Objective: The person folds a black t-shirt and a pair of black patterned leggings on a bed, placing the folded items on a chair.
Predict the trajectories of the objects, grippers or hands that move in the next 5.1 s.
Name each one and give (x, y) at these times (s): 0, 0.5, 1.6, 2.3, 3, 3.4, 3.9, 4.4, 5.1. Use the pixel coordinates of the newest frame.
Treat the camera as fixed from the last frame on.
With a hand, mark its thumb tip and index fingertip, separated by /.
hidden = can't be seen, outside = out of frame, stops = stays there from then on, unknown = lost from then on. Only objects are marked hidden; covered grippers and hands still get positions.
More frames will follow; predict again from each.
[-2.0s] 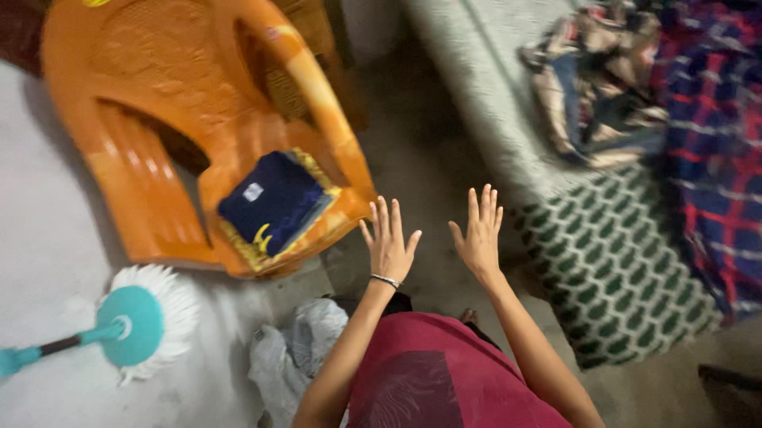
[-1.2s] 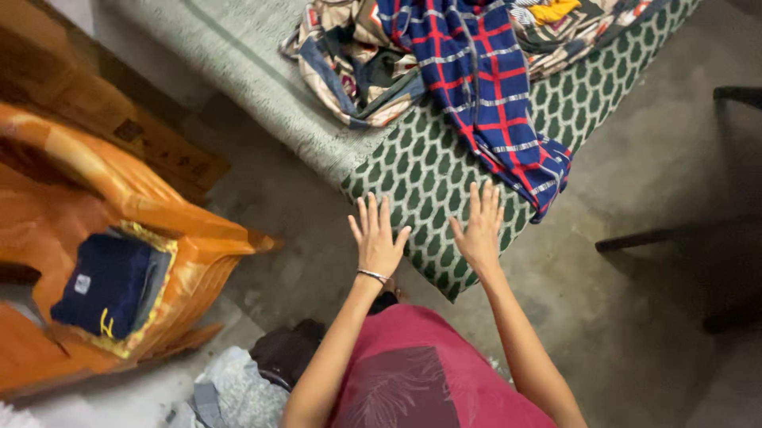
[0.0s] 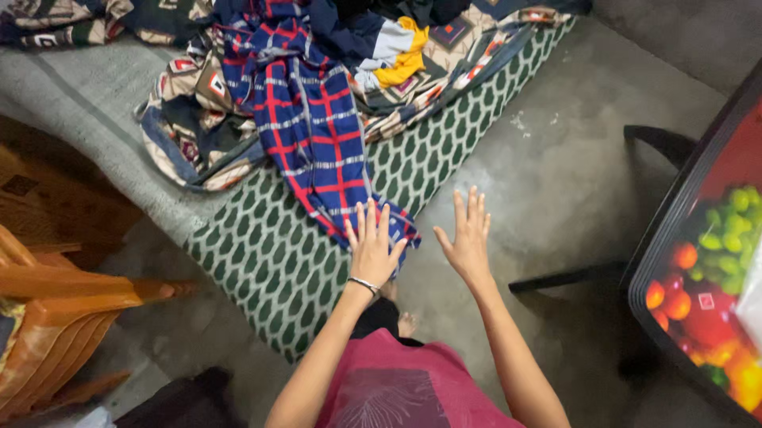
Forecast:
black t-shirt with white OXO print: hidden outside outside outside (456, 13) (469, 17) (493, 14) outside outside
left hand: (405, 241)/(384, 205) (443, 136)/(424, 104) (532, 10)/outside outside outside outside outside outside outside
right hand: (435, 229)/(459, 191) (464, 134)/(483, 94) outside outside outside outside outside outside outside

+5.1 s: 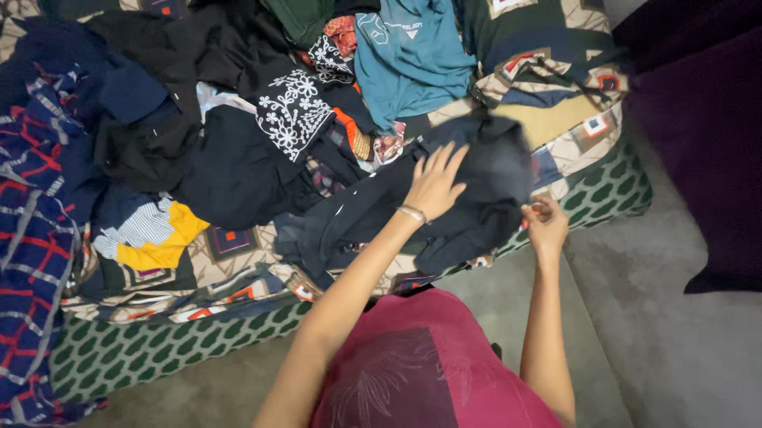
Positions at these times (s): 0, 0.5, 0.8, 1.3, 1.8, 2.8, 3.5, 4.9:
black t-shirt with white OXO print: (423, 202) (413, 202) (413, 207) (387, 197) (390, 187) (376, 187) (353, 196) (391, 194)
left hand: (463, 187)/(464, 146) (343, 237)/(326, 219) (332, 221)/(324, 213) (282, 191)/(272, 188) (315, 232)/(295, 223) (272, 244)/(272, 245) (257, 281)/(262, 278) (294, 174)/(283, 164)
right hand: (525, 208)/(535, 199) (403, 222)/(408, 210) (358, 225)/(356, 189) (354, 168)/(354, 151) (347, 249)/(348, 233) (344, 247)/(346, 244) (323, 269)/(307, 257) (349, 150)/(350, 128)

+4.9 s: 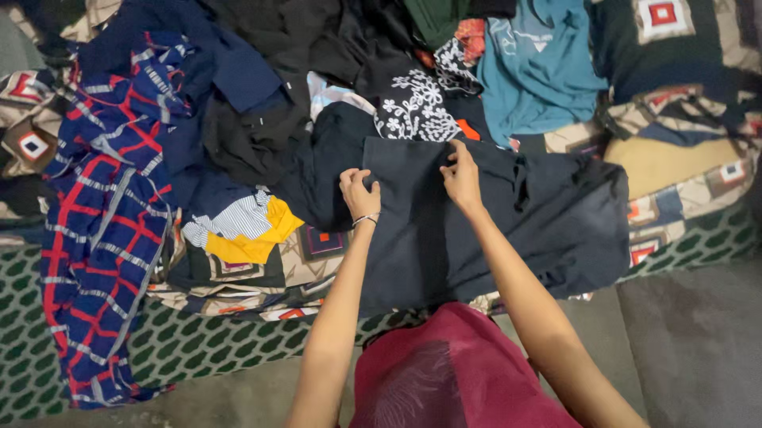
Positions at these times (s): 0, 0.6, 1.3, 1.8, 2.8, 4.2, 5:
black t-shirt with white OXO print: (488, 226) (474, 220) (486, 226) (470, 224) (463, 211) (442, 228) (445, 223)
left hand: (376, 184)/(367, 173) (520, 225)/(517, 211) (520, 129)/(511, 123) (544, 210)/(538, 201) (553, 300)/(548, 290) (511, 318)/(499, 315) (491, 270)/(488, 267)
right hand: (444, 169)/(452, 146) (553, 193)/(564, 183) (592, 146)/(591, 140) (589, 212)/(595, 211) (577, 269)/(571, 266) (545, 330)/(542, 322) (569, 279)/(570, 272)

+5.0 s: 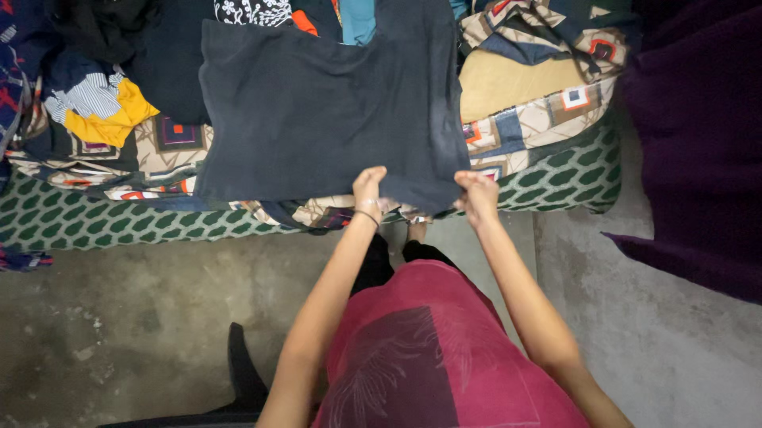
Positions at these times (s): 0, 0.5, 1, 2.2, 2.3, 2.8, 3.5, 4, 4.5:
black t-shirt with white OXO print: (345, 119) (333, 115) (332, 113) (366, 120) (367, 119) (372, 119) (369, 123) (364, 115) (356, 120)
left hand: (384, 168)/(384, 166) (395, 172)/(376, 156) (383, 187)/(375, 171) (295, 196)/(295, 188) (292, 196)/(291, 186) (239, 169)/(235, 161) (230, 161)/(220, 158) (271, 162)/(263, 150) (339, 187)/(343, 177)
right hand: (458, 178)/(460, 172) (454, 177)/(464, 167) (458, 177)/(466, 175) (308, 200)/(312, 185) (306, 189)/(312, 179) (320, 175)/(324, 164) (310, 163)/(315, 155) (379, 171)/(371, 156) (397, 161)/(400, 154)

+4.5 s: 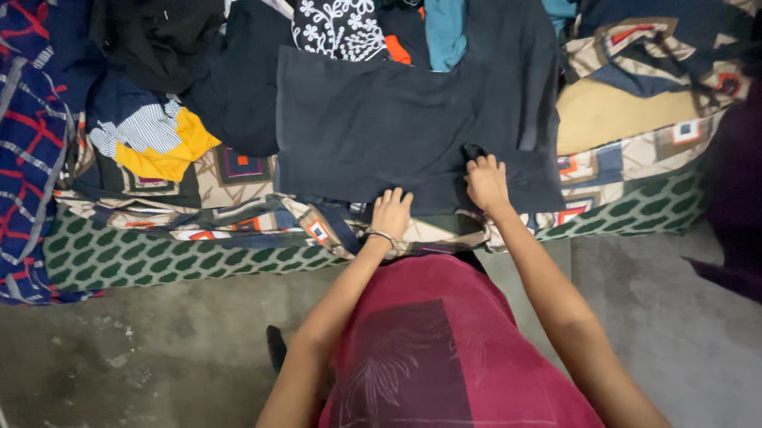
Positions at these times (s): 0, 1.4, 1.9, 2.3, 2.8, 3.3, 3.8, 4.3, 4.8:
black t-shirt with white OXO print: (423, 133) (412, 137) (411, 137) (408, 139) (412, 140) (415, 138) (416, 140) (421, 133) (432, 125)
left hand: (407, 207)/(410, 196) (473, 217)/(476, 208) (464, 162)/(446, 149) (466, 156)/(458, 152) (481, 171)/(478, 161) (484, 203)/(483, 187) (465, 199)/(457, 183) (359, 152)/(352, 143) (311, 91)/(295, 74)
right hand: (468, 178)/(470, 171) (541, 192)/(553, 188) (502, 177)/(504, 186) (510, 163)/(519, 174) (531, 178)/(541, 183) (538, 202)/(541, 178) (531, 193)/(541, 177) (431, 132)/(434, 123) (402, 81)/(399, 63)

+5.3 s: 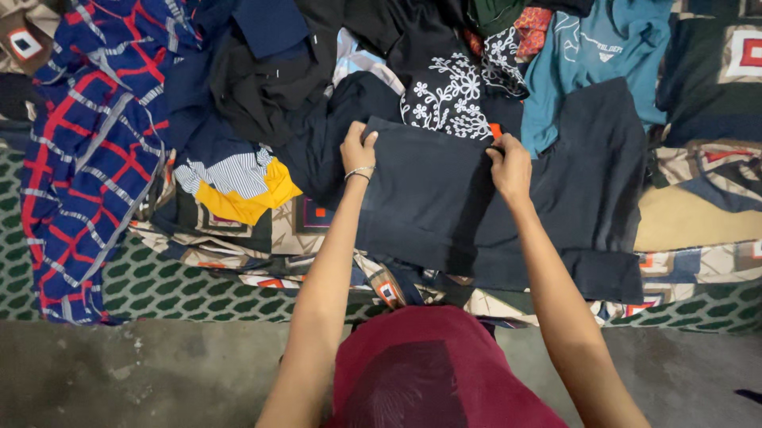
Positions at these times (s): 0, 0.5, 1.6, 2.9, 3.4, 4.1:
black t-shirt with white OXO print: (506, 204) (501, 212) (498, 231) (516, 232) (523, 235) (505, 221)
left hand: (376, 134)/(366, 133) (380, 148)/(376, 130) (373, 160)/(365, 167) (386, 175)/(379, 174) (511, 191)/(504, 191) (544, 140)/(521, 127)
right hand: (490, 150)/(499, 146) (494, 166)/(493, 161) (458, 196)/(466, 187) (477, 202)/(486, 205) (595, 202)/(608, 200) (608, 139)/(607, 145)

